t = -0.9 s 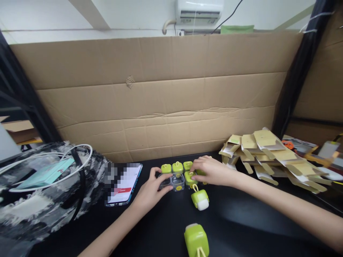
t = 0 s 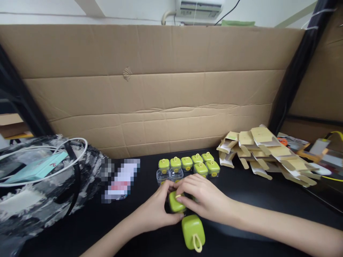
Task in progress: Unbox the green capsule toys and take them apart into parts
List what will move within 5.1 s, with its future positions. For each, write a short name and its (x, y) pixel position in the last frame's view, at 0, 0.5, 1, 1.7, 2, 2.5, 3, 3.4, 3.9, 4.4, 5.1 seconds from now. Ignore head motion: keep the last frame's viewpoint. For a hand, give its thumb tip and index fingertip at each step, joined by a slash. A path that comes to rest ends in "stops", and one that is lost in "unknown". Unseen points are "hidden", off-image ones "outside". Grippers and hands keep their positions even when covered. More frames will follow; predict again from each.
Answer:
green capsule brush top with loop: (176, 201) (214, 183) stops
green capsule brush top with loop: (200, 168) (200, 168) (200, 168) (201, 169) (199, 161) (179, 198) (209, 170) (227, 182) (225, 181) (233, 192) (233, 192)
green capsule brush top with loop: (213, 166) (213, 166) (213, 166) (213, 166) (213, 166) (213, 166) (213, 166) (213, 166) (213, 166) (214, 165) (180, 196)
clear capsule cover with yellow sticker: (163, 176) (163, 176) (163, 176) (176, 176) (177, 176) (177, 176) (177, 176) (177, 176) (185, 175) (192, 174) (192, 174)
clear capsule cover with yellow sticker: (176, 174) (176, 174) (176, 174) (189, 174) (189, 173) (189, 173) (189, 173) (189, 173) (198, 173) (204, 172) (204, 172)
clear capsule cover with yellow sticker: (178, 211) (164, 196) (151, 180) (164, 178) (164, 178) (164, 177) (164, 177) (164, 177) (172, 177) (179, 175) (179, 175)
clear capsule cover with yellow sticker: (202, 175) (202, 175) (202, 175) (202, 175) (200, 169) (180, 207) (173, 203) (143, 178) (159, 180) (166, 178) (167, 177)
clear capsule cover with yellow sticker: (214, 173) (214, 173) (214, 173) (214, 173) (214, 173) (214, 173) hidden hidden hidden (215, 172) (181, 206)
left hand: (181, 216)/(180, 192) (163, 206)/(166, 190) (156, 186)/(157, 171) (168, 181)/(165, 168) (170, 181)/(164, 166) (183, 215)/(179, 195) (176, 215)/(176, 197) (150, 186)/(150, 171) (165, 185)/(165, 172) (171, 182)/(169, 171) (182, 211)/(177, 179)
right hand: (178, 199)/(178, 202) (211, 174)/(210, 177) (206, 165)/(202, 163) (200, 163)/(201, 166) (202, 157)/(202, 160) (178, 194)/(179, 196) (212, 163)/(212, 167) (222, 181)/(212, 173) (218, 192)/(211, 180) (213, 164)/(212, 163) (180, 187)/(182, 190)

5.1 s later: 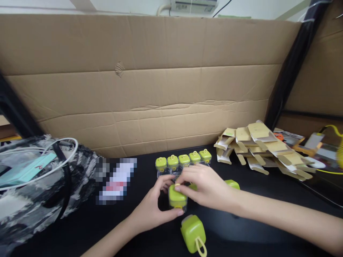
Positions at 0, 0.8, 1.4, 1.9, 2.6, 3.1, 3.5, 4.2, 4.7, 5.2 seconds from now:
green capsule brush top with loop: (177, 195) (222, 213) (213, 203) stops
green capsule brush top with loop: (161, 163) (161, 163) (161, 163) (160, 163) (167, 155) (169, 152) (165, 141) (157, 193) stops
green capsule brush top with loop: (173, 161) (173, 161) (173, 161) (173, 161) (173, 161) (173, 161) (173, 161) (173, 161) (171, 162) (171, 153)
green capsule brush top with loop: (195, 157) (195, 157) (195, 157) (195, 157) (180, 152) (178, 151) (185, 136) (226, 171) stops
green capsule brush top with loop: (205, 155) (205, 155) (205, 155) (206, 154) (191, 156) (190, 154) (194, 136) (238, 167) (240, 168) (242, 169)
clear capsule cover with yellow sticker: (189, 172) (189, 172) (196, 172) (199, 169) stops
clear capsule cover with yellow sticker: (202, 169) (202, 169) (209, 168) (212, 166) stops
clear capsule cover with yellow sticker: (176, 174) (176, 174) (184, 174) (188, 174) stops
clear capsule cover with yellow sticker: (163, 177) (164, 176) (171, 177) stops
clear capsule cover with yellow sticker: (178, 206) (146, 172) (159, 178) stops
clear capsule cover with yellow sticker: (161, 169) (161, 169) hidden hidden hidden hidden (166, 148) (159, 205) stops
clear capsule cover with yellow sticker: (173, 168) (173, 168) (173, 168) (173, 168) (173, 168) (173, 168) (173, 168) (173, 168) (172, 168) (170, 158)
clear capsule cover with yellow sticker: hidden hidden hidden hidden hidden hidden (185, 142) (225, 177) stops
clear capsule cover with yellow sticker: (206, 161) (206, 161) hidden hidden hidden hidden (195, 141) hidden hidden hidden
left hand: (179, 211)/(174, 178) (150, 180)/(150, 166) (164, 182)/(166, 174) (163, 159)/(161, 150) (172, 153)/(171, 152) (175, 154)/(175, 152) (173, 148)/(168, 140) (169, 192)/(162, 178) (178, 155)/(177, 152) (177, 152)/(173, 150)
right hand: (177, 186)/(179, 189) (221, 204)/(223, 208) (206, 165)/(206, 168) (203, 153)/(200, 149) (182, 155)/(179, 153) (182, 155)/(179, 154) (188, 144)/(184, 134) (238, 178)/(222, 164) (178, 158)/(177, 156) (178, 155)/(177, 152)

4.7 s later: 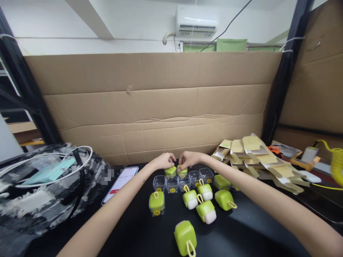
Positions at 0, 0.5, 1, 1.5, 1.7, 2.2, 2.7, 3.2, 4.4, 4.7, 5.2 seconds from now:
green capsule brush top with loop: (170, 171) (170, 162) (176, 211) stops
green capsule brush top with loop: (182, 171) (181, 165) (232, 223) stops
clear capsule cover with yellow sticker: (195, 178) (195, 178) (195, 178) (195, 178) (196, 178) (188, 174) hidden hidden (186, 168) stops
clear capsule cover with yellow sticker: (206, 175) (206, 175) (206, 175) (207, 177) (207, 177) (199, 172) hidden hidden (195, 167) hidden hidden
clear capsule cover with yellow sticker: (184, 182) (184, 182) (184, 182) (184, 182) (184, 182) (184, 182) (175, 182) (176, 168) stops
clear capsule cover with yellow sticker: (172, 184) (172, 184) (172, 184) (172, 184) (172, 184) (165, 176) (165, 180) (168, 167) (166, 169) stops
clear capsule cover with yellow sticker: (159, 183) (159, 183) (160, 183) (161, 182) (160, 182) (153, 174) hidden hidden (156, 170) stops
clear capsule cover with yellow sticker: (171, 176) (170, 166) (183, 209) stops
clear capsule cover with yellow sticker: (183, 176) (182, 170) (231, 236) stops
left hand: (177, 163)/(177, 161) (176, 160)/(173, 159) (179, 193)/(177, 196) (167, 187)/(166, 172) (170, 185)/(167, 177) (166, 186)/(166, 164) (175, 193)/(172, 175) (177, 174)/(172, 166) (167, 175)/(166, 163) (173, 175)/(171, 162) (160, 173)/(162, 162)
right hand: (178, 167)/(177, 165) (178, 164)/(177, 161) (247, 240)/(226, 216) (200, 172)/(200, 170) (197, 177)/(195, 175) (187, 172)/(186, 170) (182, 193)/(179, 172) (184, 170)/(183, 166) (191, 173)/(187, 163) (183, 178)/(181, 161) (182, 172)/(180, 165)

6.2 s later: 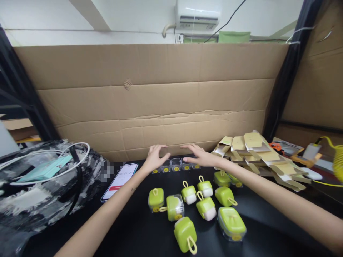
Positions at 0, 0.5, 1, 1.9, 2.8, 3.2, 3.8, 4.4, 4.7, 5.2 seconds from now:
green capsule brush top with loop: (156, 197) (156, 198) (187, 184) (157, 186) (157, 186) (157, 186) (157, 186) (156, 191) (152, 197) (154, 203)
green capsule brush top with loop: (173, 207) (173, 207) (173, 207) (172, 205) (164, 209) (177, 179) (171, 204) stops
clear capsule cover with yellow sticker: (156, 207) (156, 207) (153, 179) (154, 174) stops
clear capsule cover with yellow sticker: (180, 206) (180, 206) (180, 206) hidden (162, 215) (160, 211) (157, 182) (166, 175) (165, 175) (165, 172)
left hand: (169, 157)/(168, 151) (154, 212)/(160, 193) (151, 184)/(153, 173) (154, 188)/(153, 184) (168, 225)/(168, 185) (165, 233)/(168, 191) (160, 190)/(155, 173) (158, 197)/(160, 192) (151, 196)/(155, 193) (156, 202)/(159, 196)
right hand: (185, 162)/(180, 151) (155, 197)/(157, 195) (186, 170)/(189, 174) (165, 217)/(165, 206) (170, 204)/(170, 205) (179, 174)/(179, 173) (164, 193)/(160, 175) (174, 181)/(175, 181) (170, 179)/(169, 177) (209, 171)/(207, 170)

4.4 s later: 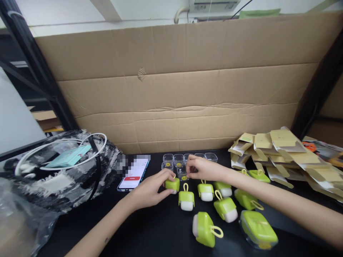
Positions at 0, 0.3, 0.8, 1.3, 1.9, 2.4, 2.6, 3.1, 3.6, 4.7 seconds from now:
green capsule brush top with loop: (172, 185) (167, 190) (169, 196) (169, 191) stops
green capsule brush top with loop: (258, 228) (258, 228) (258, 228) (258, 228) (258, 228) (258, 228) (258, 228) (257, 224) (252, 195) (257, 227)
green capsule brush top with loop: (243, 177) (243, 177) (241, 178) (236, 166) (188, 178) (180, 221) stops
clear capsule cover with yellow sticker: hidden hidden (242, 184) (235, 173) (176, 180) (191, 164) (193, 167) (191, 168) hidden hidden
clear capsule cover with yellow sticker: (259, 242) (259, 242) (259, 242) (259, 242) (259, 242) (259, 242) (259, 242) (257, 237) (254, 208) (204, 165)
left hand: (173, 191)/(175, 186) (166, 189)/(170, 187) (171, 196)/(173, 189) (181, 188)/(185, 176) (182, 194)/(181, 171) (192, 169)/(192, 166) (197, 172)/(194, 169) (194, 174)/(190, 173) (226, 182)/(220, 162) (211, 177)/(207, 160)
right hand: (189, 176)/(189, 176) (184, 173)/(183, 172) (228, 169)/(225, 168) (241, 175)/(229, 162) (195, 168)/(195, 172) (186, 212)/(186, 210) (219, 182)/(219, 186) (269, 243)/(256, 225) (258, 187)/(257, 188) (261, 173)/(254, 168)

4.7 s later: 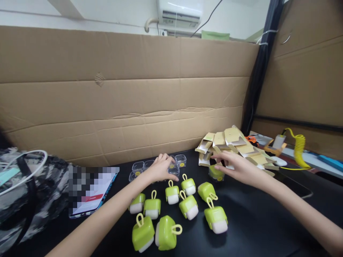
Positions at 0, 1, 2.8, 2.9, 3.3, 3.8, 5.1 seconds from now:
green capsule brush top with loop: (137, 203) (137, 203) (137, 203) (137, 203) (137, 203) (137, 203) (139, 196)
green capsule brush top with loop: (217, 171) (213, 174) (209, 172) stops
clear capsule cover with yellow sticker: (181, 161) hidden hidden hidden hidden hidden (175, 154)
clear capsule cover with yellow sticker: (217, 178) (185, 170) hidden (184, 168) (185, 166) hidden (180, 161)
left hand: (179, 181)/(176, 164) (195, 171)/(193, 160) (158, 165)/(158, 162) (158, 165)/(158, 161) (155, 158)/(153, 150) (142, 169)/(142, 166) (141, 194)/(141, 191)

